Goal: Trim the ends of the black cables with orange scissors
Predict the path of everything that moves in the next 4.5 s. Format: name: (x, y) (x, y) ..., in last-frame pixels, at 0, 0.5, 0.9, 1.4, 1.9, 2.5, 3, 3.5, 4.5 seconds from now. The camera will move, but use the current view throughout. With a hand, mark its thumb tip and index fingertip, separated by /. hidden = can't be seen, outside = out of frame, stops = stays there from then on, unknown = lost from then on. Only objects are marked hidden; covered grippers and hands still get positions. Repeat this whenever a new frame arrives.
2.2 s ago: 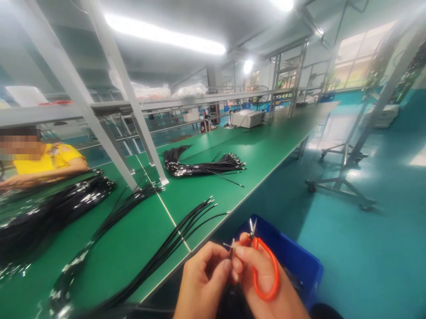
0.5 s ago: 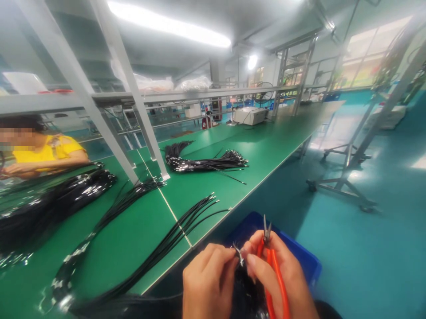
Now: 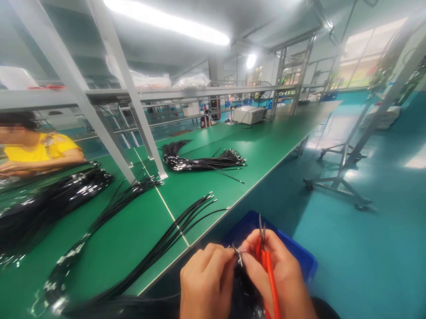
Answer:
orange-handled scissors: (267, 262) (274, 263) (251, 270) (246, 275) (241, 279) (245, 282) (244, 278) (257, 271) (263, 262)
black cable: (238, 259) (231, 256) (232, 258) (219, 249) (225, 250) (220, 246) (225, 249) (227, 246) (230, 249)
left hand: (231, 257)/(239, 261) (233, 258)/(233, 266) (233, 259)/(231, 267) (221, 249)/(221, 252) (225, 250)/(228, 257) (221, 245)/(224, 248) (224, 249)/(228, 254) (226, 247)/(229, 250) (230, 252)/(227, 261)
right hand: (240, 245)/(247, 245) (245, 245)/(248, 239) (240, 254)/(236, 256) unknown

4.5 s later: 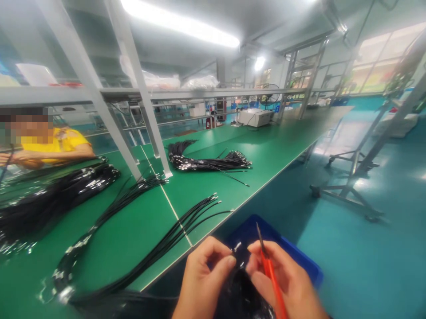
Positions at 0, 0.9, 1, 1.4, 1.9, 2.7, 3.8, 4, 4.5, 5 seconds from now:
orange-handled scissors: (268, 268) (256, 288) (261, 291) (281, 256) (307, 254) (280, 270) (275, 273) (272, 273) (274, 271) (273, 267)
black cable: (220, 213) (220, 213) (220, 213) (220, 213) (245, 237) (250, 267) (247, 264) (244, 264) stops
left hand: (233, 255)/(230, 263) (232, 255)/(226, 260) (235, 253)/(234, 260) (194, 237)/(196, 233) (233, 238)/(238, 237) (259, 278)/(238, 275) (249, 256)/(247, 266) (246, 253)/(243, 264) (246, 255)/(241, 260) (234, 250)/(235, 243)
right hand: (249, 267)/(249, 255) (241, 298)/(243, 301) (250, 304)/(245, 294) (262, 252)/(258, 250) (283, 234)/(284, 231) (252, 250)/(260, 247) (254, 260)/(256, 256) (251, 259)/(253, 254) (254, 257)/(254, 254) (253, 254)/(254, 246)

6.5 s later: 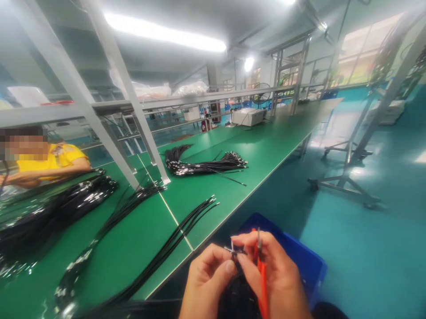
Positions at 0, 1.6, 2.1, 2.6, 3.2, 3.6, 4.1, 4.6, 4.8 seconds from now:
orange-handled scissors: (262, 269) (247, 281) (248, 281) (250, 277) (271, 265) (274, 267) (269, 272) (270, 292) (264, 293)
black cable: (234, 255) (229, 251) (229, 252) (232, 250) (240, 250) (246, 256) (242, 259) (221, 249) (221, 252)
left hand: (237, 259)/(233, 266) (230, 252)/(229, 255) (229, 251)/(230, 256) (230, 251)/(231, 255) (235, 253)/(238, 258) (243, 257)/(246, 271) (239, 259)/(243, 273) (225, 253)/(223, 255) (224, 256)/(222, 257)
right hand: (241, 251)/(242, 244) (225, 284)/(236, 293) (226, 287)/(237, 295) (227, 280)/(239, 292) (247, 258)/(251, 247) (246, 251)/(253, 244) (245, 252)/(250, 247) (247, 308)/(236, 292) (251, 311)/(238, 304)

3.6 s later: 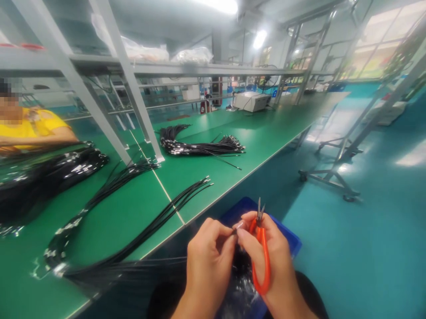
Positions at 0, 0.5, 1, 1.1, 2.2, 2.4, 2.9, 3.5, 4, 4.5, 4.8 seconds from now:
orange-handled scissors: (260, 242) (255, 245) (255, 262) (250, 262) (242, 260) (254, 238) (239, 236) (236, 233) (232, 237) (250, 234) (252, 237)
black cable: (235, 231) (231, 234) (212, 224) (212, 227) (216, 228) (217, 228) (220, 236) (216, 239) (219, 238) (223, 237) (227, 238)
left hand: (232, 232)/(234, 244) (228, 234)/(231, 245) (215, 228)/(213, 229) (215, 230)/(212, 231) (217, 230)/(214, 235) (220, 231)/(215, 236) (224, 237)/(218, 243) (219, 242)/(216, 249) (222, 245)/(217, 250) (224, 240)/(216, 244) (225, 240)/(216, 247)
right hand: (236, 227)/(243, 221) (235, 228)/(240, 223) (232, 274)/(223, 260) (236, 277)/(224, 271) (226, 277)/(227, 264) (230, 245)/(234, 232) (220, 234)/(224, 221) (219, 231)/(220, 219) (213, 241)/(218, 220) (233, 227)/(234, 213) (235, 233)/(236, 218)

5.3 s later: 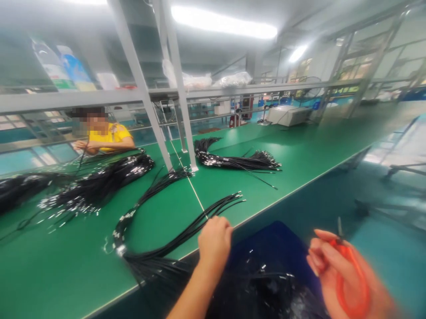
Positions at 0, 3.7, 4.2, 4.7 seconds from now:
orange-handled scissors: (346, 266) hidden hidden (333, 254)
black cable: hidden (246, 215) (248, 218) (266, 232)
left hand: (229, 229)/(232, 233) (212, 213)/(209, 209) (232, 231)/(226, 224) (257, 233)/(261, 231)

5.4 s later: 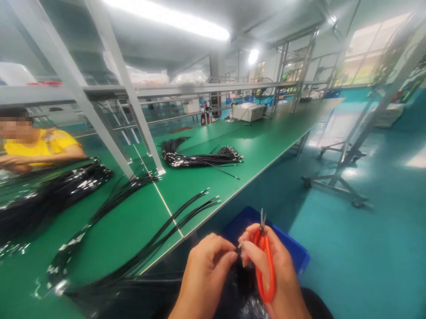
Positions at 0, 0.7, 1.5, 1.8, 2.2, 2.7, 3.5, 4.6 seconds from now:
orange-handled scissors: (264, 253) (257, 253) (252, 253) (251, 252) (249, 250) (248, 248) (241, 256) (236, 260)
black cable: (238, 252) (233, 252) (231, 249) (227, 249) (226, 249) (225, 245) (222, 245) (213, 243)
left hand: (233, 250)/(236, 259) (236, 252)/(230, 259) (231, 242)/(227, 248) (225, 236)/(222, 239) (209, 240)/(216, 232) (223, 250)/(226, 248) (226, 248)/(222, 257) (215, 243)/(211, 250)
right hand: (242, 236)/(248, 232) (238, 240)/(241, 239) (235, 242)/(236, 239) (233, 242)/(235, 236) (231, 240)/(235, 233) (233, 237)/(235, 233) (226, 238)/(228, 238) (229, 255)/(223, 252)

